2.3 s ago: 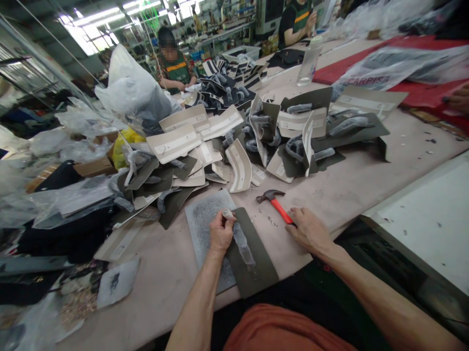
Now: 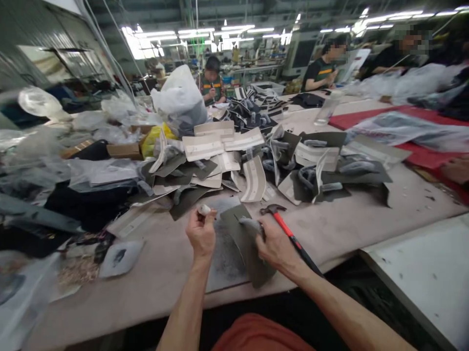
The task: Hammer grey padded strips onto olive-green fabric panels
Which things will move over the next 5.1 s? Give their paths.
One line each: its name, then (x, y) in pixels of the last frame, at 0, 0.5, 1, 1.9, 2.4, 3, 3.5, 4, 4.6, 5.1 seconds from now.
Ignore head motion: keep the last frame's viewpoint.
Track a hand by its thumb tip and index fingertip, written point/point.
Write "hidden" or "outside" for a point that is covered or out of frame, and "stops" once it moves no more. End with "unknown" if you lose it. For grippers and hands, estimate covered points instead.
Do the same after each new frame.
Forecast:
claw hammer with red and black handle: (290, 236) (290, 236) (294, 232) (294, 212) (291, 224) (291, 233) (294, 240) stops
small metal punch with white top: (204, 211) (233, 215) (236, 216) (242, 220) (243, 223) (241, 220) (222, 214) (221, 219) (221, 218) (211, 218)
olive-green panel with grey padded strip: (248, 244) (251, 257) (255, 256) (257, 257) (256, 260) (254, 258) (256, 258) hidden hidden hidden
olive-green panel with grey padded strip: (254, 179) (254, 179) (254, 179) (254, 179) (254, 179) (254, 179) (254, 179) (254, 179) (253, 180) (252, 235)
left hand: (213, 210)/(208, 208) (240, 216)/(237, 214) (242, 216)/(239, 215) (247, 224)/(248, 219) (247, 225)/(249, 221) (246, 225)/(246, 220) (228, 213)/(226, 214) (229, 216)/(227, 216) (228, 218)/(224, 218) (219, 216)/(216, 217)
right hand: (258, 234)/(256, 224) (245, 244)/(246, 234) (285, 234)/(288, 229) (285, 216)/(286, 227) (288, 223)/(290, 232) (281, 235)/(281, 226) (260, 251)/(245, 247) unknown

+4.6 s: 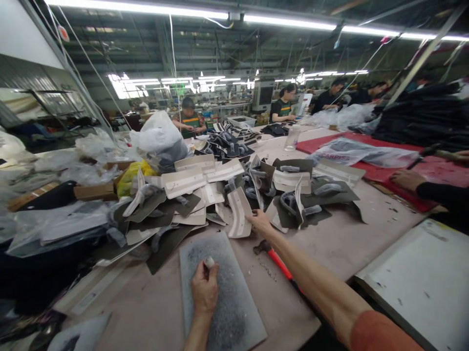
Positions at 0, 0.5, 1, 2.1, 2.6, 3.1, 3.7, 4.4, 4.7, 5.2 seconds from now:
claw hammer with red and black handle: (287, 273) (287, 273) (287, 273) (287, 273) (294, 290) (274, 261) (283, 277) (290, 282) stops
small metal punch with white top: (209, 264) (198, 266) (219, 258) (222, 265) (225, 270) (224, 271) (225, 270) (192, 248) (209, 252) (224, 258)
olive-green panel with grey padded strip: (240, 212) (246, 286) (248, 320) (247, 312) (247, 319) (246, 323) (244, 326) (231, 304) (255, 321) (252, 312)
left hand: (216, 263)/(213, 262) (206, 263)/(204, 263) (227, 259)/(223, 255) (228, 269)/(230, 263) (229, 275)/(233, 267) (227, 274)/(231, 268) (228, 276)/(231, 270) (203, 247)/(198, 246) (219, 253)/(214, 248) (231, 259)/(229, 256)
right hand: (246, 214)/(249, 211) (246, 268)/(243, 262) (246, 310)/(240, 303) (269, 279)/(260, 270) (282, 281)/(284, 288) (268, 268)/(277, 274) (279, 276)/(286, 288) (243, 305)/(246, 302) (241, 279)/(242, 270) (238, 282)/(238, 275)

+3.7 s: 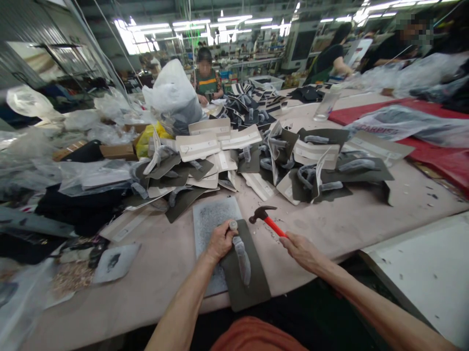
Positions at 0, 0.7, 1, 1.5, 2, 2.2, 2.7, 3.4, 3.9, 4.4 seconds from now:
claw hammer with red and black handle: (286, 238) (292, 243) (292, 243) (292, 243) (292, 243) (292, 243) (295, 247) (323, 208) (289, 239) (294, 244)
small metal punch with white top: (232, 226) (203, 204) (219, 208) (232, 217) (234, 218) (236, 218) (240, 222) (240, 223) (240, 223) (211, 205)
olive-green panel with grey padded strip: (245, 265) (233, 245) (253, 261) (251, 259) (254, 258) (255, 257) (253, 259) (253, 259) (253, 261) (249, 260)
left hand: (234, 230)/(238, 227) (213, 204)/(209, 203) (228, 210)/(223, 206) (239, 218)/(237, 216) (240, 220)/(239, 217) (240, 221)/(241, 219) (244, 227)/(246, 222) (243, 226)/(245, 223) (243, 227)/(244, 220) (221, 204)/(219, 206)
right hand: (282, 237)/(286, 247) (246, 252)/(249, 250) (246, 234)/(248, 227) (243, 236)/(243, 232) (244, 247)/(244, 234) (250, 246)/(247, 237) (284, 242)/(286, 245) (305, 212)/(297, 220) (285, 237)/(285, 237) (248, 259)/(238, 258)

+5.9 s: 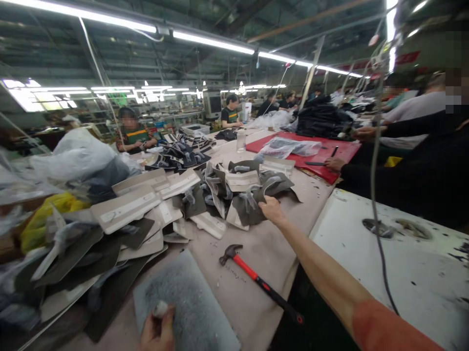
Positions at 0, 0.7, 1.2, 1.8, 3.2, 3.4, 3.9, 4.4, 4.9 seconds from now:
small metal punch with white top: hidden (162, 302) (181, 286) (189, 285) (191, 287) (180, 283) (167, 287) (188, 281) (190, 283)
olive-green panel with grey padded strip: (262, 198) (212, 335) (216, 335) (216, 331) (217, 333) (215, 337) (215, 331) (219, 335) (219, 331)
right hand: (260, 202)/(258, 203) (230, 330)/(224, 303) (230, 297)/(228, 282) (247, 283)/(249, 284) (231, 301)/(217, 288) (208, 341)/(201, 341) (210, 307)/(213, 290) (203, 316)/(206, 308) (249, 275)/(251, 266)

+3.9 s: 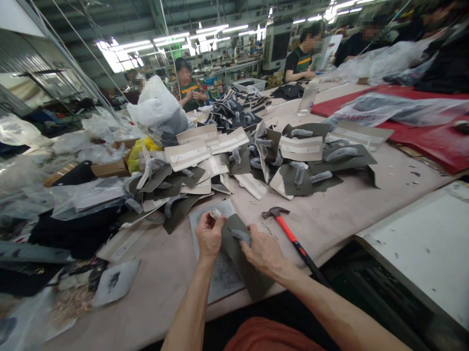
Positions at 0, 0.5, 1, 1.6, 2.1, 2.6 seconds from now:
claw hammer with red and black handle: (295, 241) (295, 241) (294, 239) (283, 219) (300, 181) (283, 232)
small metal punch with white top: (215, 215) (229, 219) (229, 221) (232, 223) (235, 225) (235, 226)
left hand: (223, 215)/(216, 212) (234, 219)/(233, 218) (234, 221)/(234, 220) (236, 226)/(239, 223) stops
right hand: (245, 240)/(248, 231) (238, 245)/(240, 241) (282, 233)/(287, 227) (277, 214)/(277, 223) (281, 196)/(279, 205) (278, 229)/(281, 234)

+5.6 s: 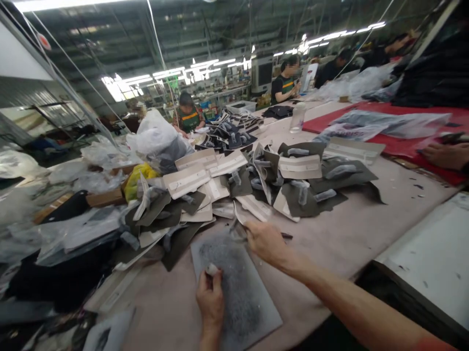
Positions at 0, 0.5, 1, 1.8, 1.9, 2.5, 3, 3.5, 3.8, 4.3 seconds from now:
claw hammer with red and black handle: (305, 273) (305, 273) (305, 273) (305, 273) (305, 273) (305, 273) (308, 280) (281, 268) (311, 240) (299, 267)
small metal punch with white top: (211, 272) (200, 276) (232, 255) (232, 255) (232, 254) (234, 255) (238, 257) (242, 266) (242, 260) (241, 261)
olive-green panel with grey padded strip: (251, 224) (250, 281) (262, 298) (257, 307) (259, 305) (263, 304) (265, 304) (265, 311) (263, 305) (264, 307)
left hand: (219, 272)/(217, 270) (208, 272)/(207, 270) (240, 255)/(238, 252) (239, 255)/(239, 253) (240, 255)/(240, 253) (240, 256)/(240, 253) (244, 260)/(243, 256) (246, 265)/(247, 261) stops
right hand: (251, 234)/(246, 235) (269, 286)/(267, 282) (283, 318)/(276, 295) (254, 280)/(244, 279) (254, 279)/(244, 279) (285, 275)/(277, 263) (295, 276)/(298, 276) (276, 264)/(285, 270) (287, 250)/(287, 258) (291, 264)/(291, 261)

